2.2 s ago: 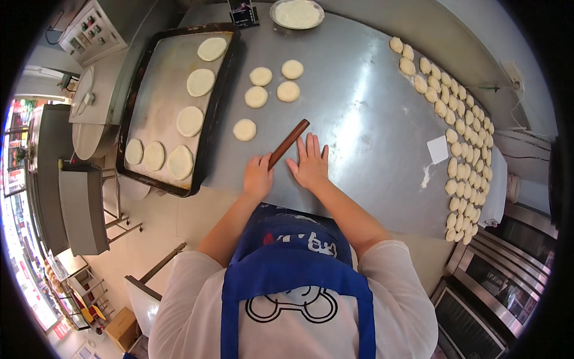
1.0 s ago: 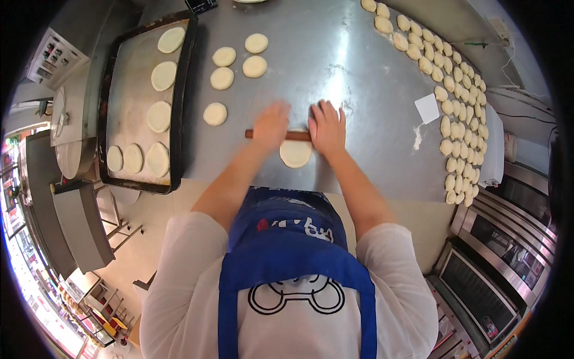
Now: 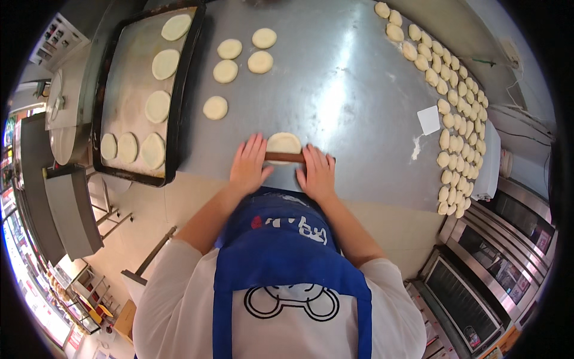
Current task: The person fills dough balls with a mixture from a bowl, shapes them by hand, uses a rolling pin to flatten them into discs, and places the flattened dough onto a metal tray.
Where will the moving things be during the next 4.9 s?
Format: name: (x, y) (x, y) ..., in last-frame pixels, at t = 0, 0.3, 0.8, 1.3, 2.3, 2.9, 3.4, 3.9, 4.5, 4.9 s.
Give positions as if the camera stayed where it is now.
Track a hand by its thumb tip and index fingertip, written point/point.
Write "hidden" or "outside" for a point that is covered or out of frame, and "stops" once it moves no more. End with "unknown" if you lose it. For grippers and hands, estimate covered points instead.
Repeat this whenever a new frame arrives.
wooden rolling pin: (289, 158) (289, 139) (290, 135) (298, 172) (299, 158) (278, 153) (269, 122) (265, 125) (257, 122) (297, 145)
round dough piece: (283, 148) (285, 145) (286, 147) (286, 155) (134, 104) stops
round dough piece: (215, 108) (215, 108) (215, 108) (215, 108) (215, 108) (214, 120) hidden hidden hidden (294, 149)
left hand: (271, 165)/(264, 137) (274, 134)/(267, 106) (285, 130)/(285, 114) (279, 154)/(276, 150) (169, 105)/(164, 96) (263, 166)/(262, 155) (258, 136)/(257, 122) (254, 141)/(252, 124) (248, 145)/(244, 130) (283, 143)/(279, 118)
right hand: (299, 167)/(305, 146) (301, 135)/(311, 113) (304, 129)/(313, 110) (318, 174)/(319, 163) (309, 167)/(314, 156) (222, 125)/(223, 112) (281, 145)/(286, 141) (272, 149)/(279, 127) (267, 137)/(278, 111) (312, 136)/(318, 133)

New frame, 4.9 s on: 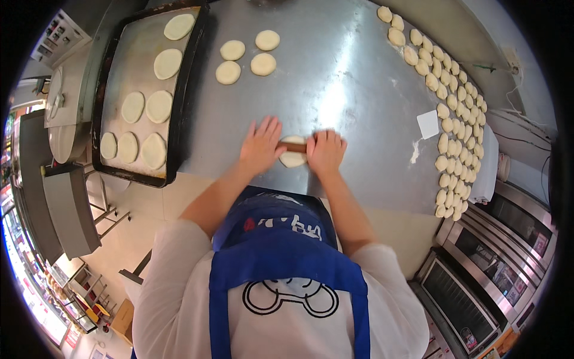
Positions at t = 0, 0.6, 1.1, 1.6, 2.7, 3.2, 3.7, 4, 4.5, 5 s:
wooden rolling pin: (296, 147) (299, 134) (297, 178) (253, 123) (286, 147) (277, 131) (292, 171) (299, 166) (308, 160) (281, 160)
round dough piece: (293, 152) (294, 151) (295, 152) (271, 149) (283, 142) (280, 144) (282, 150) (150, 100) (123, 105) (112, 109)
left hand: (282, 145)/(278, 121) (288, 124)/(287, 106) (291, 152)/(284, 143) (250, 145)/(241, 137) (273, 147)/(266, 119) (273, 127)/(270, 114) (273, 144)/(270, 139) (135, 101)/(149, 92) (112, 101)/(115, 99) (264, 162)/(269, 148)
right hand: (311, 139)/(317, 135) (316, 121)/(323, 106) (312, 180)/(314, 172) (271, 135)/(272, 130) (300, 149)/(310, 131) (294, 126)/(302, 106) (310, 173)/(310, 160) (315, 173)/(317, 161) (318, 174)/(324, 164) (284, 116)/(290, 105)

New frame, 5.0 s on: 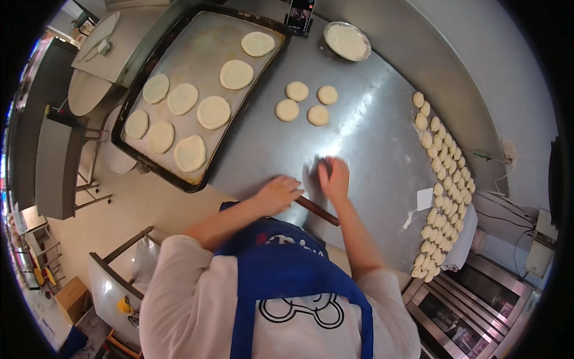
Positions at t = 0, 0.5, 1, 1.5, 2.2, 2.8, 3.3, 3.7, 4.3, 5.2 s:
wooden rolling pin: (307, 204) (285, 200) (295, 172) (291, 172) (294, 177) (309, 204) (310, 203) (302, 226) (316, 183) (309, 207)
round dough piece: (318, 115) (304, 136) hidden hidden hidden (319, 198) (319, 199) (318, 197) (319, 192) (318, 192)
left hand: (290, 201)/(299, 190) (281, 207)/(286, 194) (289, 180)/(293, 167) (285, 181)/(288, 166) (283, 186)/(288, 173) (297, 208)/(303, 185) (318, 191)/(316, 183) (312, 192)/(306, 181) (309, 170)/(313, 147) (315, 187)/(313, 178)
right hand: (320, 167)/(327, 159) (303, 138)/(308, 129) (308, 190)/(313, 191) (294, 193)/(307, 176) (300, 183)/(315, 164) (321, 210)/(333, 199) (320, 208)/(331, 196) (319, 232)/(321, 226) (332, 183)/(346, 171) (317, 217)/(326, 205)

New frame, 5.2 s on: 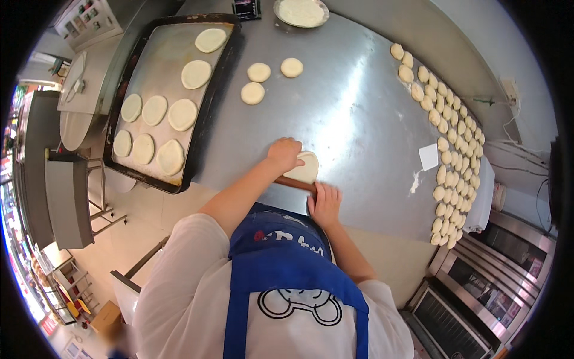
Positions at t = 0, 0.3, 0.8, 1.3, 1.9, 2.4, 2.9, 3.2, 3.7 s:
wooden rolling pin: (300, 185) (299, 199) (310, 189) (309, 183) (292, 191) (266, 163) (264, 144) stops
round dough piece: (302, 168) (295, 171) (169, 71) (163, 72) stops
round dough piece: (253, 93) (253, 93) (253, 93) (253, 93) (253, 93) (258, 128) hidden hidden hidden
left hand: (301, 163)/(298, 154) (292, 163)/(288, 161) (159, 66)/(173, 64) (184, 65)/(175, 56) (290, 198)/(296, 185) (264, 172)/(265, 158) (262, 151)/(263, 137) (261, 152)/(263, 137) (247, 164)/(246, 147)
right hand: (310, 194)/(317, 180) (318, 203)/(320, 192) (320, 202)/(327, 194) (318, 198)/(325, 190) (270, 102)/(276, 98) (263, 128)/(264, 118) (279, 169)/(285, 167) (281, 172)/(288, 166) (274, 160)/(283, 136)

